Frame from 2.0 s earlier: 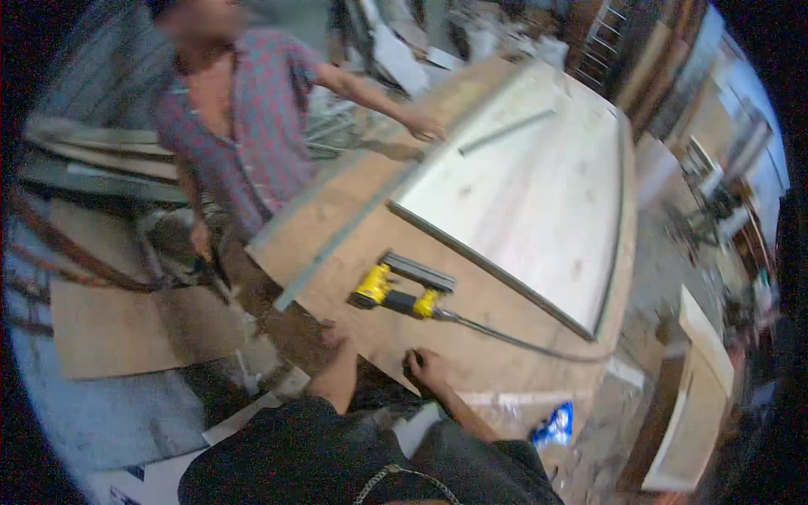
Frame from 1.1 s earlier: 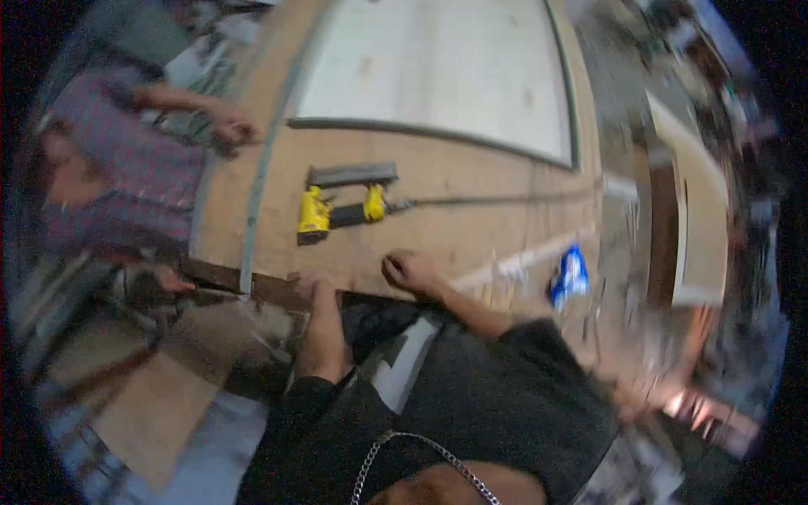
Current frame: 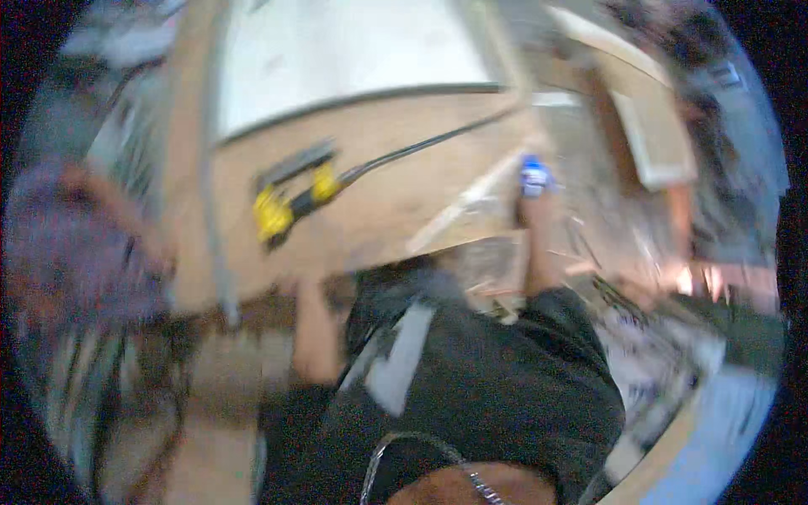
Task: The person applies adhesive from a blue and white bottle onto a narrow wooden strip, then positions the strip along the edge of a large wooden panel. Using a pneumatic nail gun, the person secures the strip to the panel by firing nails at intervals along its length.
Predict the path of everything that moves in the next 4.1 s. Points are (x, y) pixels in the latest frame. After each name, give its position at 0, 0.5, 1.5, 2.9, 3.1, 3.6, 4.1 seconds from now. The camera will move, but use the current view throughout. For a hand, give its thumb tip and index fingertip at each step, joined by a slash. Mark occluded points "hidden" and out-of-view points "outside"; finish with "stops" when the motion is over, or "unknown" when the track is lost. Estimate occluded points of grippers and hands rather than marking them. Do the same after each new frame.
blue and white glue pouch: (535, 175) (511, 218) (612, 266) hidden (632, 106) (602, 24) outside
left hand: (286, 252)/(283, 262) (291, 237)/(290, 249) (608, 306)/(618, 275) (694, 97)/(688, 86) (635, 92)/(629, 76) (579, 16)/(586, 19) outside
right hand: (526, 184)/(544, 178) (512, 220)/(516, 210) (619, 274)/(610, 248) (643, 143)/(630, 139) (634, 108)/(623, 103) (621, 28)/(618, 23) (552, 2)/(543, 3)

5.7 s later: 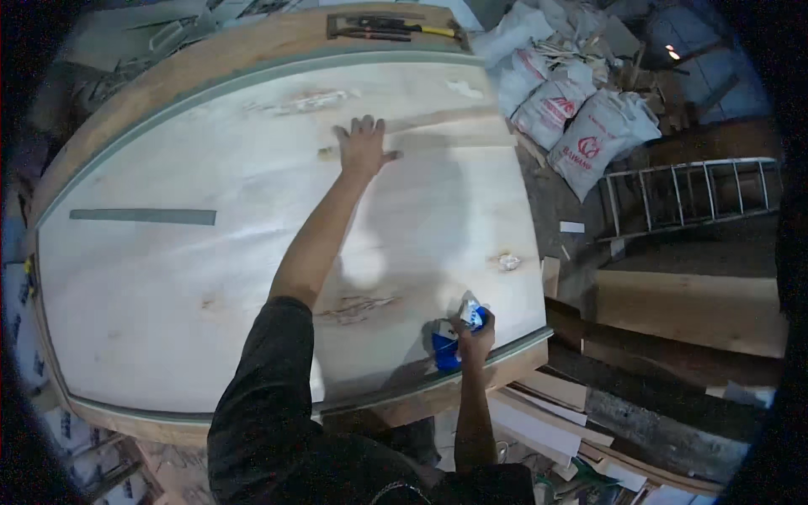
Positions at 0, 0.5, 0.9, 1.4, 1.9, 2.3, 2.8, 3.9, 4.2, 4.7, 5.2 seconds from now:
blue and white glue pouch: (457, 335) (425, 316) (382, 332) (500, 360) (519, 351) (563, 355) (564, 343) (551, 305) stops
narrow grey-green strip: (141, 216) (141, 216) (148, 225) (175, 272) (457, 283) (491, 222) (534, 230) (543, 230) stops
pale wooden slat: (410, 122) (315, 223) (255, 297) stops
pale wooden slat: hidden (302, 219) (223, 314) stops
left hand: (404, 169)/(380, 130) (308, 274)/(274, 254) (194, 223)/(174, 234) (229, 279)/(234, 276) (436, 330)/(435, 314) (469, 265)/(462, 260) (509, 274)/(495, 254) (508, 275)/(493, 257) (510, 271)/(496, 252) (507, 278)/(500, 257) (508, 280)/(498, 259)
right hand: (467, 320)/(485, 314) (414, 299)/(417, 286) (376, 317)/(376, 293) (506, 351)/(505, 336) (534, 337)/(534, 325) (565, 351)/(572, 337) (580, 332)/(580, 323) (558, 290)/(557, 284) (562, 293)/(562, 285) (557, 291)/(550, 286) (556, 294)/(554, 285)

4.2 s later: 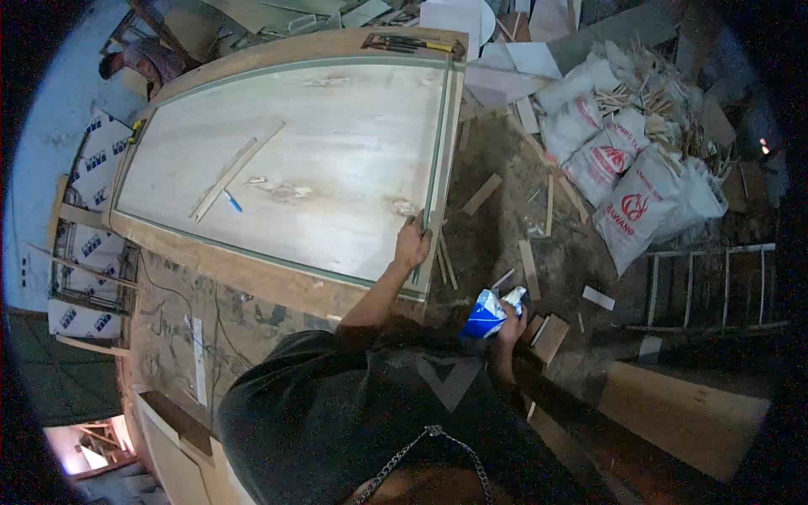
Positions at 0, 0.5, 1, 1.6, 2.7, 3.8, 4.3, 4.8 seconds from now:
blue and white glue pouch: (489, 313) (488, 310) (489, 315) (462, 316) stops
narrow grey-green strip: (437, 164) (442, 168) (446, 172) (438, 197) (434, 203) (444, 176) (445, 174) (452, 174)
left hand: (429, 229)/(422, 206) (429, 239)/(426, 214) (428, 240)/(424, 216) (438, 231)/(429, 215) (426, 226)/(431, 239) (439, 227)/(430, 213) stops
right hand: (506, 299)/(515, 295) (506, 299)/(503, 292) (501, 300)/(508, 293) (470, 297)/(481, 285) stops

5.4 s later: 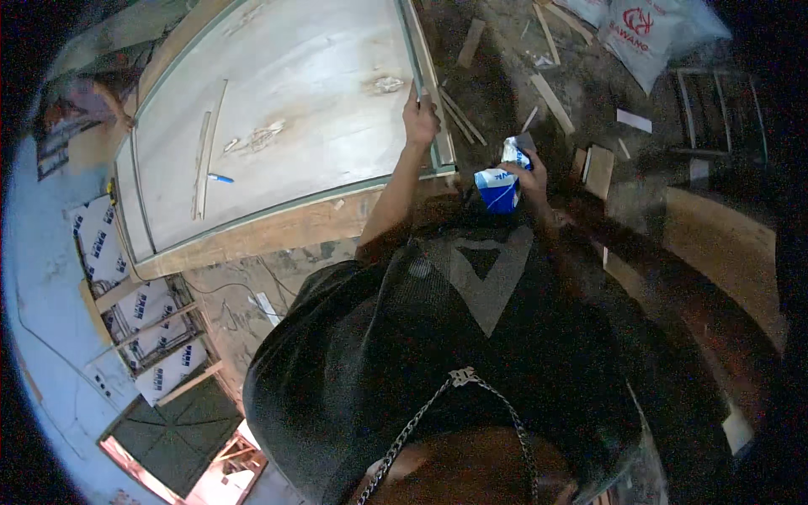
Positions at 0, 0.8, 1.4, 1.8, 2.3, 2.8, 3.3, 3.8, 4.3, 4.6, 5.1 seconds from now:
blue and white glue pouch: (501, 183) (481, 187) (485, 175) (485, 173) (485, 169) stops
narrow grey-green strip: (415, 57) (414, 33) (420, 19) (405, 19) (414, 19) (420, 21) (413, 41) (415, 48) (411, 28) stops
right hand: (506, 159)/(515, 147) (474, 177)/(468, 152) (474, 158)/(465, 141) (472, 159)/(466, 140) (471, 156)/(463, 135) (473, 161)/(466, 143) (474, 159)/(462, 141) stops

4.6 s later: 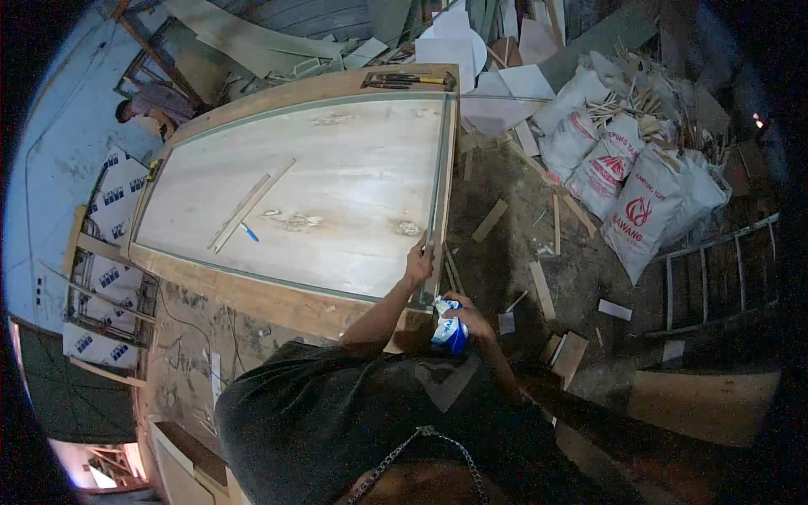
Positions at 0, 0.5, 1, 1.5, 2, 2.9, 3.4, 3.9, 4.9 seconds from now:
narrow grey-green strip: (438, 192) (440, 194) (438, 203) (438, 210) (433, 215) (435, 200) (442, 190) (440, 196) (435, 191)
left hand: (433, 239)/(430, 227) (436, 242)/(432, 229) (436, 247)/(431, 234) (439, 238)/(434, 228) (431, 236)/(436, 233) (428, 237)/(435, 252) (439, 225)/(446, 244) (440, 231)/(439, 236) (433, 231)/(433, 219)

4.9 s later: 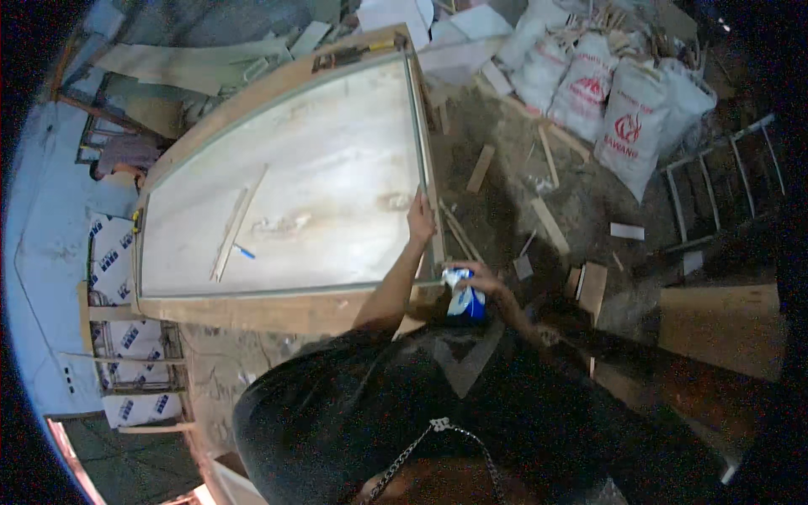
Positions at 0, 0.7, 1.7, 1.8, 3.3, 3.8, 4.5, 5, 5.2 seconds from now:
blue and white glue pouch: (465, 295) (465, 290) (468, 291) (467, 290) (479, 267) (468, 287) (463, 286) (466, 276) (462, 282)
narrow grey-green strip: (418, 151) (423, 152) (425, 156) (425, 157) (402, 180) (397, 212) (355, 212) (359, 211) (362, 208)
left hand: (426, 192)/(423, 180) (428, 191)/(424, 182) (429, 186)/(426, 177) (429, 185)/(427, 177) (392, 218)/(407, 214) (392, 236)/(410, 231) (351, 211)/(359, 203) (355, 209)/(364, 201) (358, 208)/(367, 200)
right hand: (459, 287)/(444, 264) (458, 284)/(444, 261) (462, 282)/(447, 261) (462, 283)/(447, 262) (478, 245)/(474, 238) (456, 268)/(455, 249) (464, 275)/(464, 247) (473, 273)/(469, 249) (471, 276)/(467, 255)

